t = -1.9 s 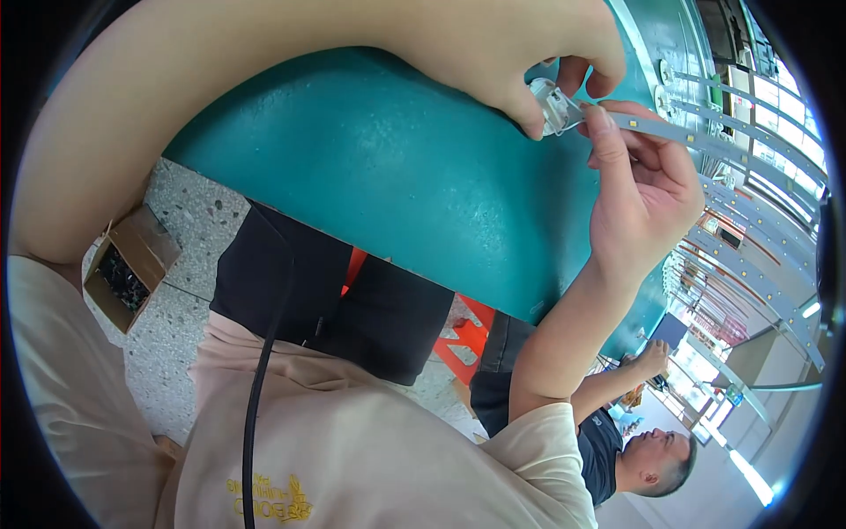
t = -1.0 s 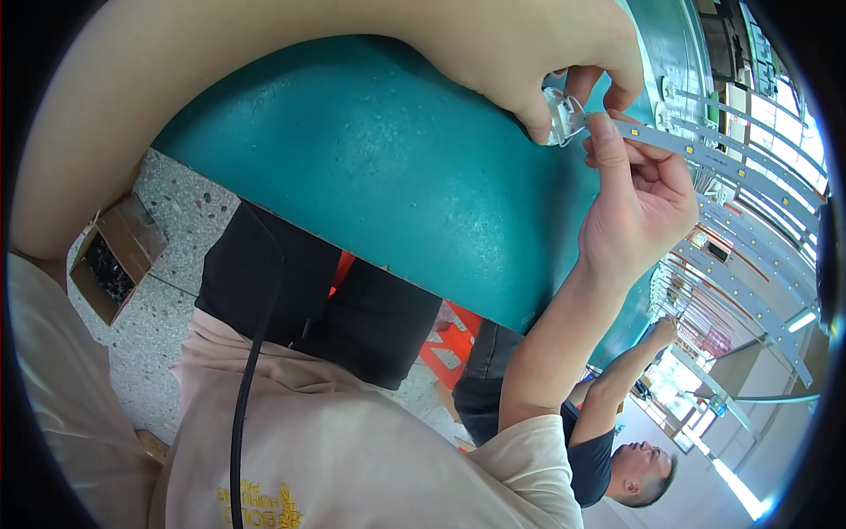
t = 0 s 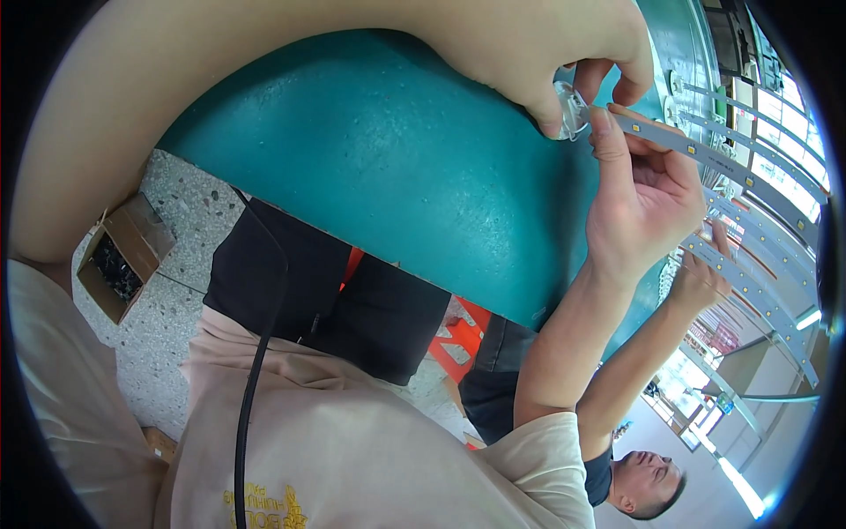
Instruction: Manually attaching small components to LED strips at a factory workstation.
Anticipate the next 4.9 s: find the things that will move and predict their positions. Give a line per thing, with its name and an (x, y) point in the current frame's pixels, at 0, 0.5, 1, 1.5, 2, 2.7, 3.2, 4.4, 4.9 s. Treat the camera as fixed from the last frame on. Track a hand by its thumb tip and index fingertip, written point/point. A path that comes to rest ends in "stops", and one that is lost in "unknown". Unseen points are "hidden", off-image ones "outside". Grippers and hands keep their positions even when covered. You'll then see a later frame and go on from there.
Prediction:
LED strip with round white base: (694, 149) (706, 170) (732, 199) (669, 316) (689, 244) (691, 250) (698, 279) (682, 268) (685, 254)
left hand: (562, 113)/(594, 87) (562, 115)/(602, 101) (652, 77)/(677, 40) (605, 94)/(629, 68) (559, 100)/(578, 82) (614, 195)/(602, 188) (589, 214)/(576, 205) (579, 198)/(569, 190) (583, 200)/(569, 188)
right hand: (593, 116)/(614, 104) (590, 123)/(602, 117) (590, 127)/(601, 125) (651, 281)/(655, 280) (653, 209)/(656, 214) (668, 217)/(663, 215) (667, 231)/(658, 235) (641, 215)/(651, 220) (619, 223)/(637, 219)

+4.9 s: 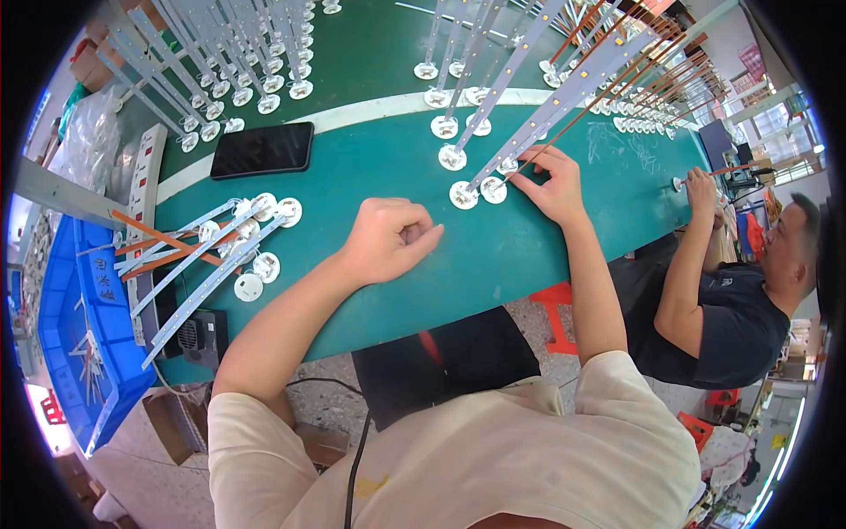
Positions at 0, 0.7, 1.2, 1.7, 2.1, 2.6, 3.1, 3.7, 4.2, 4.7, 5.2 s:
LED strip with round white base: (217, 271) (217, 271) (263, 163) (383, 91) (408, 95) (412, 127) (408, 111) (408, 117) (408, 119) (398, 122) (411, 130)
left hand: (434, 228)/(420, 236) (442, 230)/(433, 225) (444, 237)/(443, 220) (374, 204)/(343, 178) (376, 201)/(368, 172) (354, 219)/(377, 178) (368, 212)/(377, 183) (353, 213)/(362, 179) (361, 219)/(373, 187) (361, 243)/(371, 198) (362, 235)/(371, 185)
right hand: (512, 175)/(518, 156) (320, 290)/(340, 267) (301, 201)/(304, 187) (361, 173)/(364, 164) (372, 175)/(373, 169) (376, 187)/(374, 175) (371, 186)/(373, 176) stops

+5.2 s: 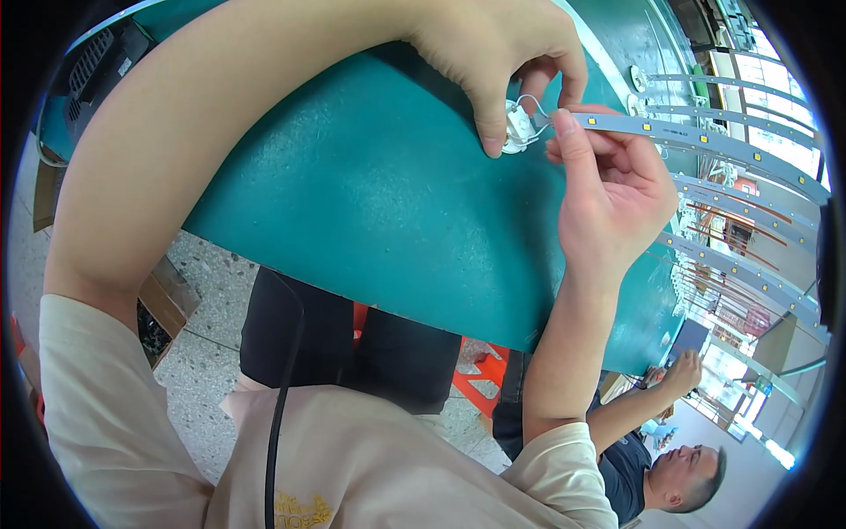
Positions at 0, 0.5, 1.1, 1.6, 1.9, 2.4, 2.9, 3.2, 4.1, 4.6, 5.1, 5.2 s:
LED strip with round white base: (668, 132) (671, 120) (664, 102) (663, 112) (700, 136) (672, 427) (708, 261) (699, 235) hidden hidden hidden hidden
left hand: (494, 142)/(548, 105) (497, 142)/(541, 106) (496, 139)/(537, 108) (533, 143)/(547, 121) (580, 51)/(556, 45) (551, 95)/(513, 62) (545, 92)/(507, 66) (546, 89)/(506, 69) (545, 100)/(510, 79) (530, 106)/(522, 88) (586, 80)/(552, 61) (583, 70)/(560, 42)
right hand: (561, 115)/(573, 103) (547, 118)/(561, 108) (539, 117)/(553, 115) (538, 119)/(554, 111) (539, 123)/(551, 126) (658, 359)/(664, 356) (662, 217)/(665, 215) (646, 200)/(650, 204) (542, 210)/(580, 293) outside outside (591, 20)/(601, 28)

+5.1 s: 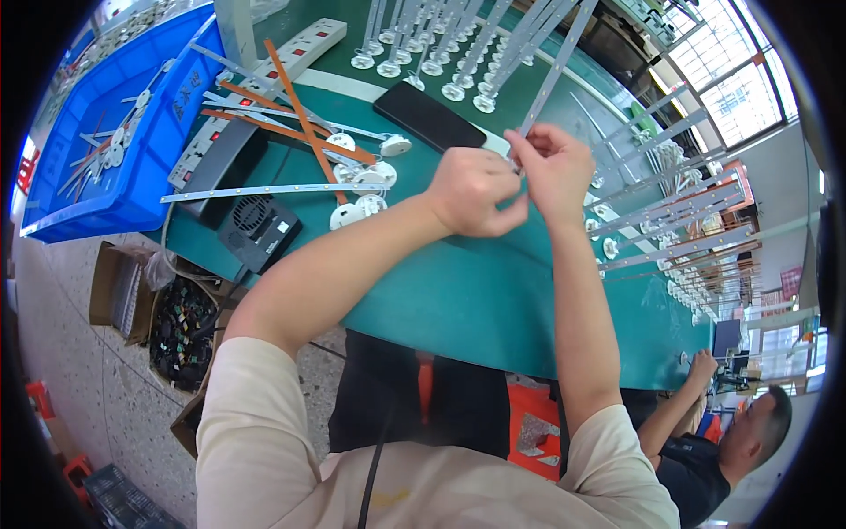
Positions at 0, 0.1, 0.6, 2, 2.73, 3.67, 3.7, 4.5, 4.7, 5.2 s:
LED strip with round white base: (550, 79) (571, 98) (594, 159) (583, 212) (588, 202) (560, 208) (559, 208) (551, 206) (554, 197) (555, 197)
left hand: (520, 203)/(499, 201) (519, 196)/(501, 188) (512, 246)/(513, 220) (507, 237)/(495, 220) (498, 242)/(512, 220) (495, 241)/(510, 217) (496, 241)/(510, 216) (493, 243)/(510, 216) (498, 242)/(513, 214) (504, 234)/(516, 215)
right hand: (510, 136)/(520, 136) (518, 157)/(527, 157) (526, 215)/(532, 210) (529, 217)/(532, 211) (520, 224)/(527, 217) (517, 220)/(521, 216) stops

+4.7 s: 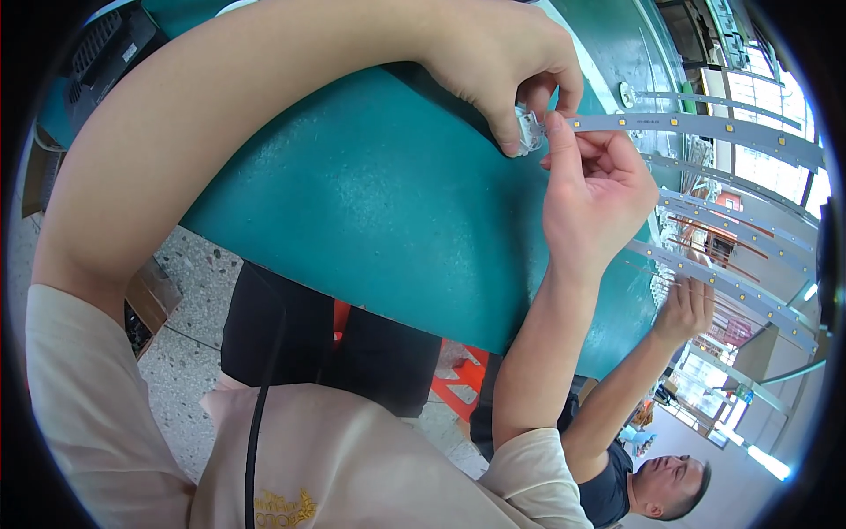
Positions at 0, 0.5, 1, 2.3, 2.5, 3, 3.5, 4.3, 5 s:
LED strip with round white base: (671, 123) (667, 120) (645, 91) (688, 226) (682, 217) (681, 221) (688, 222) hidden hidden
left hand: (510, 141)/(544, 111) (527, 134)/(551, 114) (547, 70)/(546, 65) (525, 87)/(529, 83) (521, 80)/(525, 78) (516, 84)/(524, 81) (523, 88)/(529, 85) (508, 128)/(513, 119) (538, 145)/(542, 125)
right hand: (550, 115)/(561, 118) (545, 115)/(553, 120) (540, 112)/(550, 127) (635, 206)/(637, 212) (635, 202)/(635, 209) (632, 206)/(632, 206) (633, 211)/(635, 211) (531, 236)/(541, 225) outside

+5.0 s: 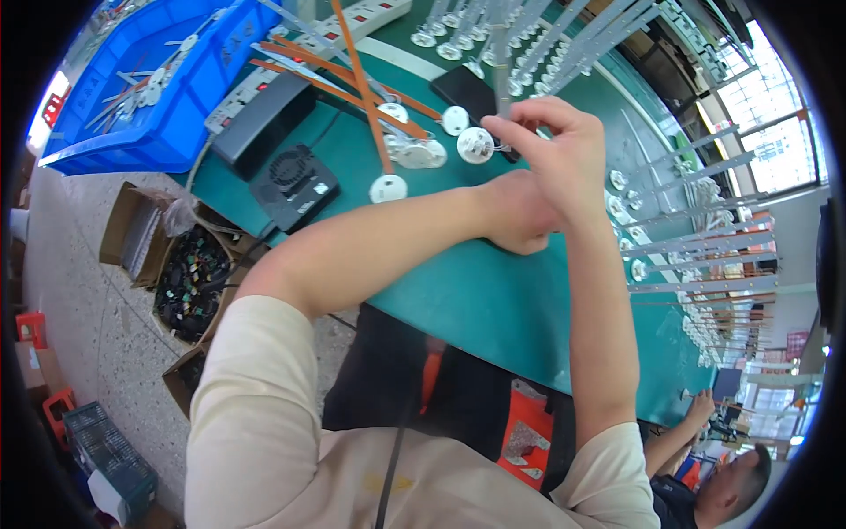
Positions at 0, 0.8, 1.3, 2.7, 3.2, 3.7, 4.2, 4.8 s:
LED strip with round white base: (501, 66) (650, 188) (612, 213) (599, 206) (609, 209) (606, 212) (608, 200) (623, 203)
left hand: (553, 241)/(553, 227) (538, 240)/(553, 216) (548, 234)/(559, 221) (537, 234)/(539, 217) (539, 239)/(537, 217) (543, 244)/(554, 218) (543, 241)/(558, 214) (557, 203)/(573, 184)
right hand: (487, 130)/(498, 121) (571, 212)/(573, 211) (577, 213)/(575, 209) (571, 219)/(574, 212) (576, 214)/(583, 210) (566, 219)/(574, 215) (560, 220)/(568, 220) (561, 222)/(567, 217)

